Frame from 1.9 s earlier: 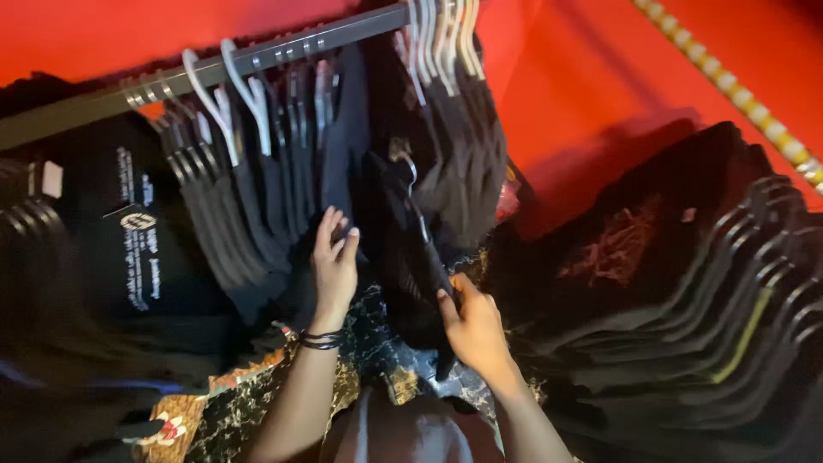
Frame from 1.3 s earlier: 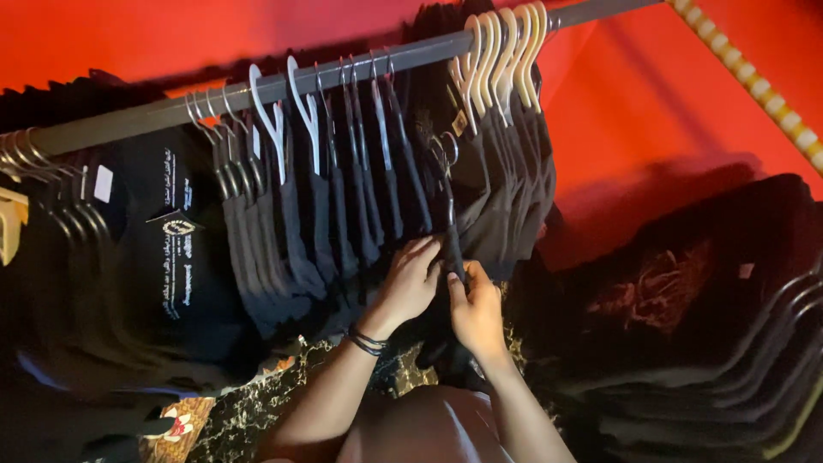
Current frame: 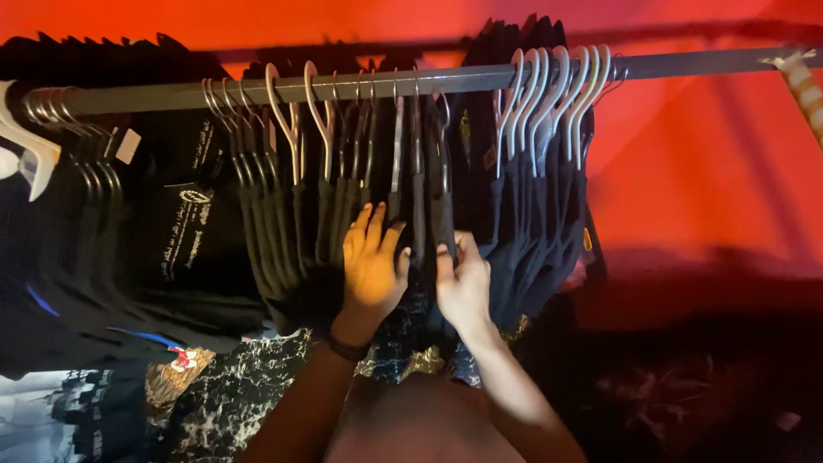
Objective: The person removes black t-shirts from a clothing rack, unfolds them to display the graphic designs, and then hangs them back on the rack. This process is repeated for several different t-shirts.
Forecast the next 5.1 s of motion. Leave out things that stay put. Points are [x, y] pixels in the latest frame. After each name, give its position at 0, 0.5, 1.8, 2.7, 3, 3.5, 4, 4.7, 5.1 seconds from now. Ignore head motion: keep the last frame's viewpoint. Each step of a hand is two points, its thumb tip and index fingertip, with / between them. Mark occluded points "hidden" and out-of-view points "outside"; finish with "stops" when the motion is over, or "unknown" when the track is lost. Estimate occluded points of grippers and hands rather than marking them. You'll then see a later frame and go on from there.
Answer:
black t-shirt with blue-white lettering: [444, 238] [425, 208] [414, 186] stops
black t-shirt with yellow graphic and red 'Underground' logo: [589, 225] [589, 225] [583, 239] [581, 199] [605, 211] [606, 285] [607, 375] [577, 407] [644, 422]
left hand: [408, 247]/[403, 227] [396, 251]/[391, 226] [503, 253]/[505, 204] [577, 216]/[572, 198] [571, 217]/[570, 201] [534, 218]/[549, 199] [589, 226]/[601, 210] [624, 285]/[644, 261] [708, 365]/[751, 326]
right hand: [446, 250]/[442, 250] [422, 213]/[421, 216] [572, 231]/[599, 216] [576, 205]/[585, 197] [625, 212]/[622, 209] [653, 290]/[642, 286] [690, 449]/[703, 431] outside [637, 456]/[643, 455]

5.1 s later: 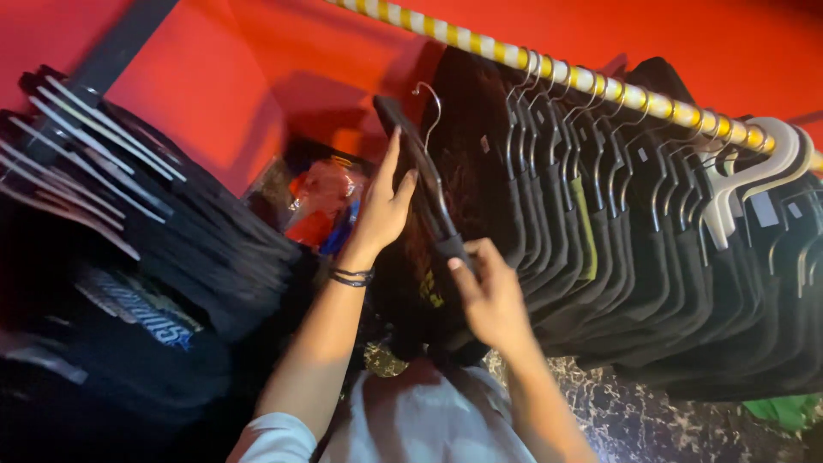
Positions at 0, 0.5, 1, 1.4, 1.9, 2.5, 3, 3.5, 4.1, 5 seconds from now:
black t-shirt with yellow graphic and red 'Underground' logo: [422, 251] [482, 224] [472, 245] [457, 264] [446, 302] [493, 387] [526, 429] outside outside outside
left hand: [416, 170]/[400, 124] [459, 121]/[449, 110] [444, 143]/[436, 126] [410, 186]/[401, 168] [398, 226]/[388, 205] [445, 291]/[446, 267] [615, 419]/[540, 362] outside outside outside
right hand: [453, 264]/[456, 257] [618, 167]/[624, 161] [608, 174]/[619, 166] [581, 210]/[593, 199] [573, 271]/[584, 259] [609, 357]/[611, 338] outside/[612, 444] outside outside outside

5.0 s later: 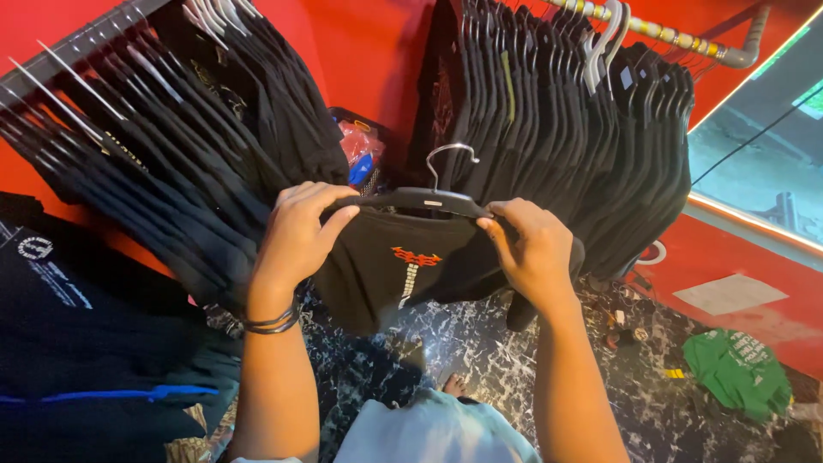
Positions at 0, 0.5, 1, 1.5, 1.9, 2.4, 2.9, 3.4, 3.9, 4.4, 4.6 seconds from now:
black t-shirt with yellow graphic and red 'Underground' logo: [414, 270] [420, 268] [414, 271] [431, 262] [434, 261] [507, 229] [546, 142] [572, 50] [551, 74] [558, 73] [552, 81]
left hand: [355, 208]/[358, 196] [368, 201]/[374, 199] [365, 201]/[363, 196] [375, 196]/[372, 193] [392, 206]/[381, 196] [436, 186]/[429, 162] [513, 92]/[487, 56] outside outside [537, 76]/[530, 42] [520, 84]/[509, 58]
right hand: [480, 219]/[488, 213] [475, 228]/[481, 220] [479, 223]/[480, 215] [506, 217]/[507, 211] [526, 234]/[531, 222] [572, 229]/[628, 214] [609, 118]/[678, 113] outside [599, 9]/[620, 14] [575, 77]/[600, 35] [581, 100]/[600, 68]

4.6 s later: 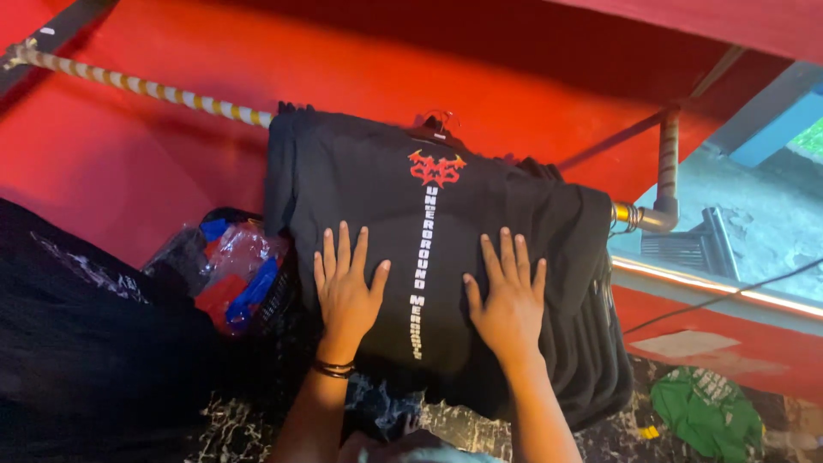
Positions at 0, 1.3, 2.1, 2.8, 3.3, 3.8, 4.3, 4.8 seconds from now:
black t-shirt with yellow graphic and red 'Underground' logo: [427, 257] [423, 251] [428, 242] [428, 250] [427, 246] [431, 245] [390, 332] outside
left hand: [387, 264]/[365, 230] [403, 299]/[397, 255] [403, 287]/[392, 258] [412, 148]/[409, 130] [413, 116]/[396, 126] [395, 127]/[391, 112] [291, 312]/[292, 296] outside
right hand: [469, 280]/[483, 237] [434, 319]/[442, 281] [438, 310]/[441, 284] [461, 156]/[469, 142] [462, 138]/[477, 147] [483, 139]/[486, 131] [399, 275]/[392, 261] [154, 449]/[145, 443]

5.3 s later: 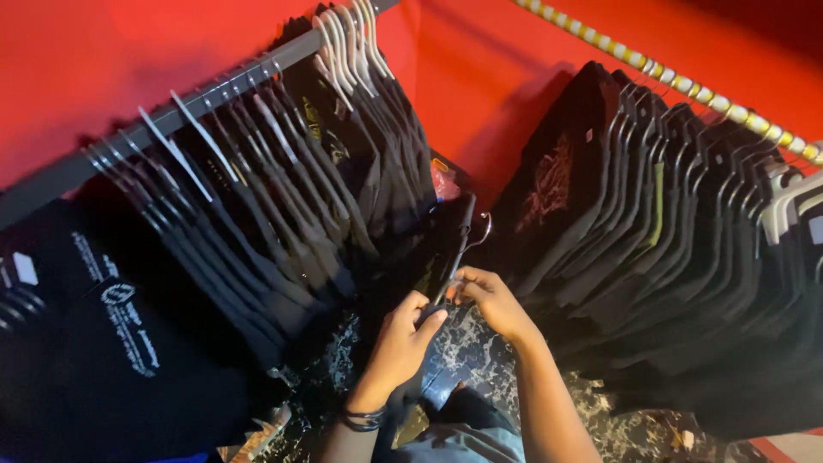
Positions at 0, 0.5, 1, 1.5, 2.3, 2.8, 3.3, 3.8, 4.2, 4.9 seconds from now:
black t-shirt with yellow graphic and red 'Underground' logo: [418, 289] [492, 202] [551, 124] [558, 145] stops
black t-shirt with 'Who said' skull print: hidden hidden hidden hidden [398, 123] [413, 102] [429, 93] [475, 145] [566, 236] [692, 333]
left hand: [442, 313]/[428, 319] [511, 230]/[498, 222] [572, 172]/[568, 172] [548, 172]/[547, 171] [401, 137]/[391, 112] [409, 116]/[395, 98] [407, 117]/[397, 97] [428, 79]/[427, 38] [539, 142]/[540, 144] [633, 231]/[622, 234]
right hand: [461, 291]/[449, 295] [505, 200]/[502, 192] [589, 116]/[575, 121] [581, 114]/[593, 107] [399, 131]/[396, 133] [431, 94]/[432, 109] [463, 88]/[456, 101] [544, 164]/[533, 174] [667, 231]/[658, 245] [814, 316]/[804, 319]

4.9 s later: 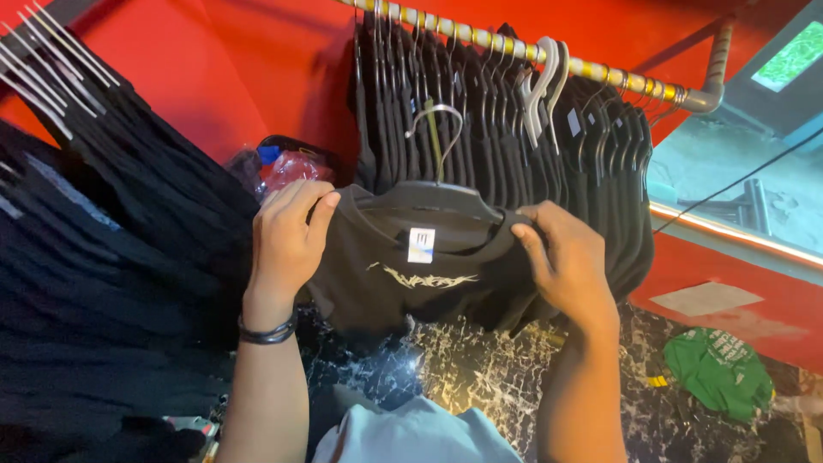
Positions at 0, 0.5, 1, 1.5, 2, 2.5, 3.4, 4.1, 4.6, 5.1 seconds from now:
black t-shirt with 'Who said' skull print: [422, 277] [396, 268] [379, 272] [300, 294] [207, 336] [202, 363] [352, 314] [497, 164] [497, 116] [497, 121]
left hand: [336, 195]/[337, 199] [323, 182]/[320, 170] [338, 217]/[322, 191] [266, 248]/[274, 243] [129, 295]/[125, 279] [92, 335]/[91, 319] [270, 254]/[267, 245] [458, 89]/[411, 46] [471, 11]/outside [424, 121]/[384, 88]
right hand: [515, 225]/[517, 228] [509, 208]/[515, 199] [453, 234]/[463, 221] [315, 283]/[308, 259] [298, 273]/[296, 247] [260, 285]/[257, 257] [445, 262]/[447, 246] [569, 102]/[636, 78] [538, 37]/[563, 28] [546, 134]/[602, 106]

